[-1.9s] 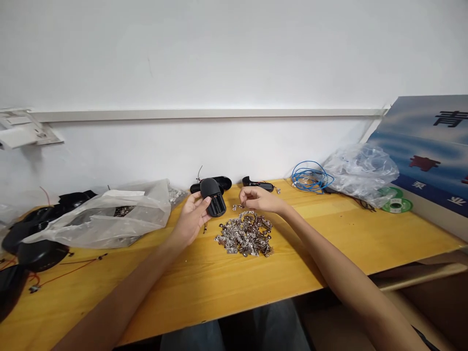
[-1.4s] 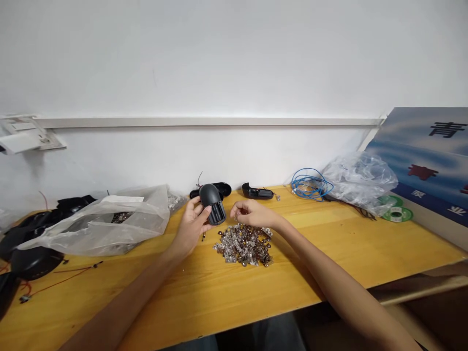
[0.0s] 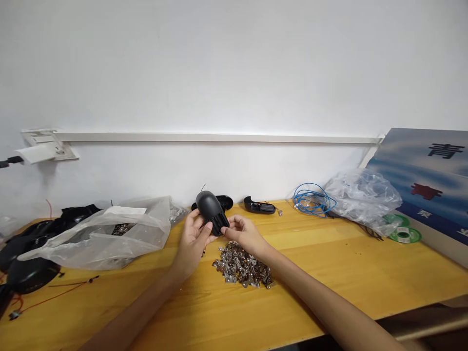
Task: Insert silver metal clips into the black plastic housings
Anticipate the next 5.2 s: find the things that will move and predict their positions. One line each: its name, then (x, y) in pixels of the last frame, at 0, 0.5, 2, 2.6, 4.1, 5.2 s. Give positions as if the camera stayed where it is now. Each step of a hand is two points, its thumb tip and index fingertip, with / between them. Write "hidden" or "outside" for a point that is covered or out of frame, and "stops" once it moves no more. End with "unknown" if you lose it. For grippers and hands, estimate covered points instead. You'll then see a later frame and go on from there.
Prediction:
black plastic housing: (212, 212) (207, 214) (220, 221) (235, 221) (219, 270) (224, 258)
left hand: (213, 221)/(205, 211) (211, 224)/(208, 224) (214, 226)/(217, 222) (212, 222)/(214, 223) (222, 231)/(221, 237) (216, 224)/(221, 227)
right hand: (218, 231)/(225, 226) (211, 235)/(219, 234) (220, 238)/(222, 245) (219, 233)/(217, 241) (223, 239)/(228, 250) (227, 226)/(227, 238)

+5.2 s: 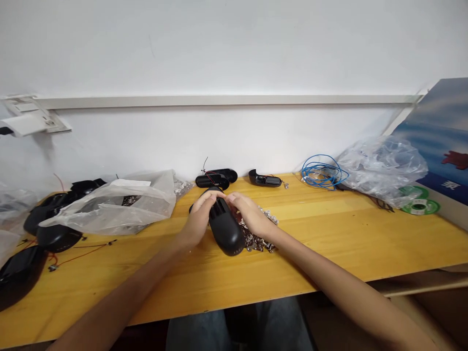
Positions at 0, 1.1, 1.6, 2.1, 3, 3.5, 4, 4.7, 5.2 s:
black plastic housing: (226, 226) (242, 193) (339, 216) (335, 209) (338, 207) stops
black plastic housing: (265, 179) (265, 179) (265, 179) (265, 179) (265, 179) (265, 179) (263, 179) (233, 181) (213, 185)
left hand: (218, 196)/(223, 198) (230, 209)/(227, 199) (228, 208)/(233, 201) (236, 203)/(240, 202) (237, 202)/(241, 205) (236, 201)/(239, 204) (235, 202)/(239, 205) (229, 195)/(231, 191) (210, 183)/(214, 187)
right hand: (229, 197)/(230, 208) (244, 177)/(253, 170) (323, 200)/(319, 195) (314, 195)/(315, 184) (282, 190)/(286, 188) (259, 187)/(257, 187) (268, 186)/(264, 176) (246, 186)/(238, 194) (248, 203)/(244, 202)

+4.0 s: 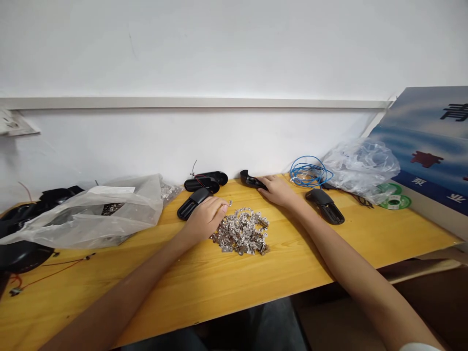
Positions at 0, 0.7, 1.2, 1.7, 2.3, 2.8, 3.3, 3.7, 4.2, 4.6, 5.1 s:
black plastic housing: (254, 181) (223, 186) (202, 190) (214, 195) (209, 191) (215, 194) (214, 195) (215, 191) (219, 185) (213, 190) (218, 191)
left hand: (226, 207)/(230, 209) (219, 200)/(222, 195) (199, 188)/(204, 191) (210, 191)/(218, 194) (210, 192)/(211, 195) (217, 200)/(217, 195) (219, 199)/(220, 193) (219, 201)/(221, 195) (222, 210)/(223, 206) (224, 205)/(225, 204) (226, 209)/(225, 211)
right hand: (259, 189)/(255, 179) (236, 189)/(229, 198) (239, 207)/(235, 205) (241, 216)/(239, 216) (229, 203)/(233, 201) (220, 214)/(224, 216) (224, 211)/(229, 202) (222, 215)/(228, 213) (225, 209)/(228, 206) (228, 212)/(230, 211) (234, 214)/(236, 214)

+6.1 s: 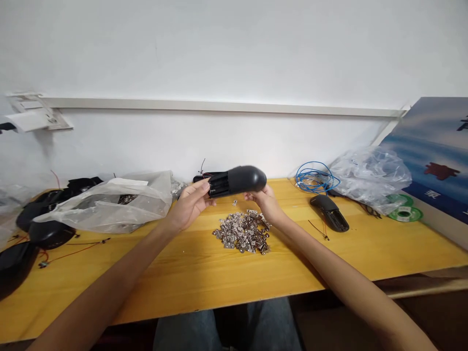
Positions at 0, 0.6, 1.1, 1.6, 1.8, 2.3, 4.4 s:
black plastic housing: (237, 181) (231, 238) (234, 240) (244, 220) (241, 200) (238, 196) hidden
black plastic housing: (194, 195) (194, 195) (194, 195) (194, 195) (194, 195) (194, 195) (202, 184)
left hand: (211, 184)/(218, 181) (232, 202)/(234, 203) (233, 205)/(232, 211) (227, 196)/(233, 197) (221, 192)/(221, 194) (219, 198)/(220, 191) (207, 184)/(207, 190)
right hand: (247, 187)/(249, 186) (234, 206)/(240, 216) (231, 207)/(241, 215) (241, 198)/(240, 204) (246, 192)/(243, 192) (247, 213)/(243, 209) unknown

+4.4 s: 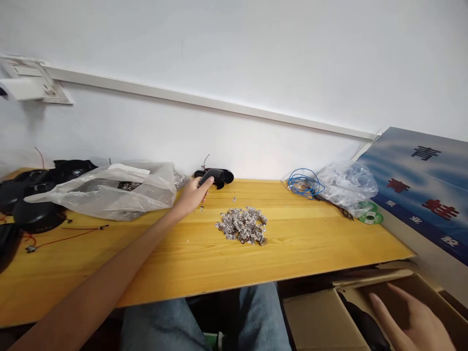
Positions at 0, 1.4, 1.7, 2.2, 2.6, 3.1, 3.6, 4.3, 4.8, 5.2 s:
black plastic housing: (208, 178) (217, 187) (221, 186) (221, 182) (223, 181) (223, 181) (226, 181) (230, 182) (231, 183) (234, 181)
left hand: (213, 179)/(210, 184) (221, 188)/(215, 188) (223, 191)/(217, 184) (228, 197)/(217, 182) (229, 203)/(220, 183) (230, 204)/(221, 183) (230, 201)/(222, 182) (232, 203)/(224, 184) (232, 202)/(223, 186) (233, 200)/(229, 190)

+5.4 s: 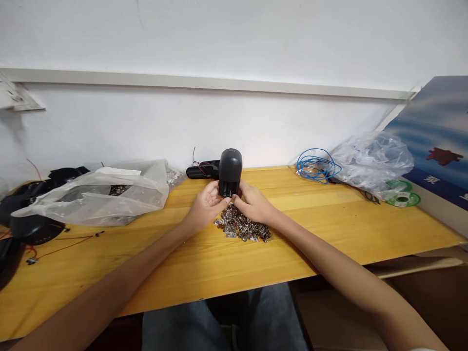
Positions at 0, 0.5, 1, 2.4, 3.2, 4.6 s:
black plastic housing: (230, 172) (217, 170) hidden (221, 234) (223, 199) (301, 188)
left hand: (232, 197)/(227, 184) (191, 164)/(196, 160) unknown
right hand: (233, 196)/(233, 193) (238, 186)/(238, 191) (233, 193)/(234, 204) (222, 205)/(229, 207) (234, 188)/(235, 186) (293, 193)/(306, 176)

